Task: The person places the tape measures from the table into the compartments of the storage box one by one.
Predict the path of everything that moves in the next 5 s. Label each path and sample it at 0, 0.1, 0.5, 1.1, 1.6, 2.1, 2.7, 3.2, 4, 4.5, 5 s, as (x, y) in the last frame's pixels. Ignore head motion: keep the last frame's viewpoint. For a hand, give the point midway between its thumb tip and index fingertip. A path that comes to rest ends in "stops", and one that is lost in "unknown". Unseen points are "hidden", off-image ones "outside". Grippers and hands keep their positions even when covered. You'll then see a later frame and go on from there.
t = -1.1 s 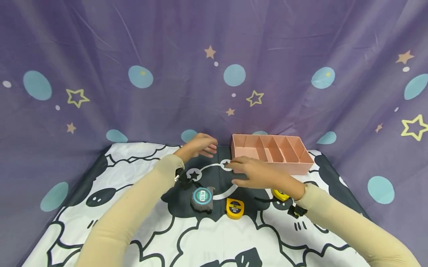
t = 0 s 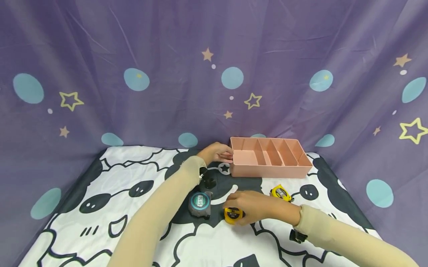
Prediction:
pink compartment storage box: (270, 157) (270, 157) (270, 157) (270, 157) (270, 155) (259, 155) (239, 155) (231, 156) (226, 158) stops
left hand: (228, 153) (228, 153) (229, 155) (229, 155) (230, 150) (220, 149) (197, 151) (190, 152) (184, 155) stops

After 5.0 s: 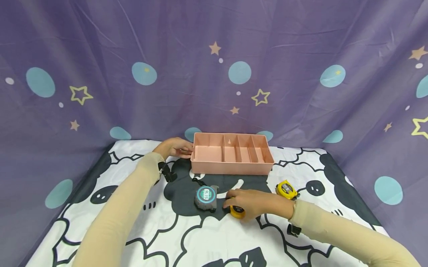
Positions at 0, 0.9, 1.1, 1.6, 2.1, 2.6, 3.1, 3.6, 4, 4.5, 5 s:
orange-yellow tape measure: (237, 211) (237, 210) (237, 210) (237, 210) (237, 210) (237, 210) (237, 210) (239, 210) (240, 203) (241, 193) (246, 174)
right hand: (228, 215) (228, 214) (228, 214) (229, 215) (230, 216) (229, 215) (230, 215) (232, 215) (233, 209) (234, 199) (238, 180)

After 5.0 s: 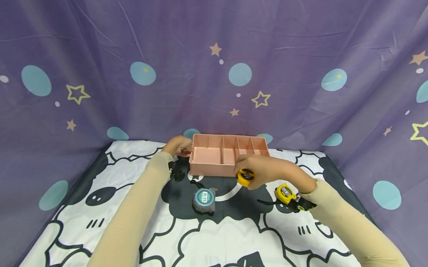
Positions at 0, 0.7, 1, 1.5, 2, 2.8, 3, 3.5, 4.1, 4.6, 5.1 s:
orange-yellow tape measure: (245, 177) (255, 156) (258, 153) (261, 143) (263, 139) (262, 141) (261, 142) (261, 145) (261, 150) stops
right hand: (237, 183) (246, 162) (248, 157) (252, 148) (254, 144) (254, 144) (253, 145) (253, 148) (253, 153) stops

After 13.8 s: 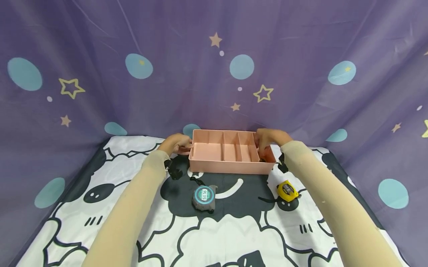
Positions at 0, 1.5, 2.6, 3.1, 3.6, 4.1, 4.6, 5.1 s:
right hand: (256, 153) (255, 146) (273, 170) (278, 186) (279, 189) (277, 191) stops

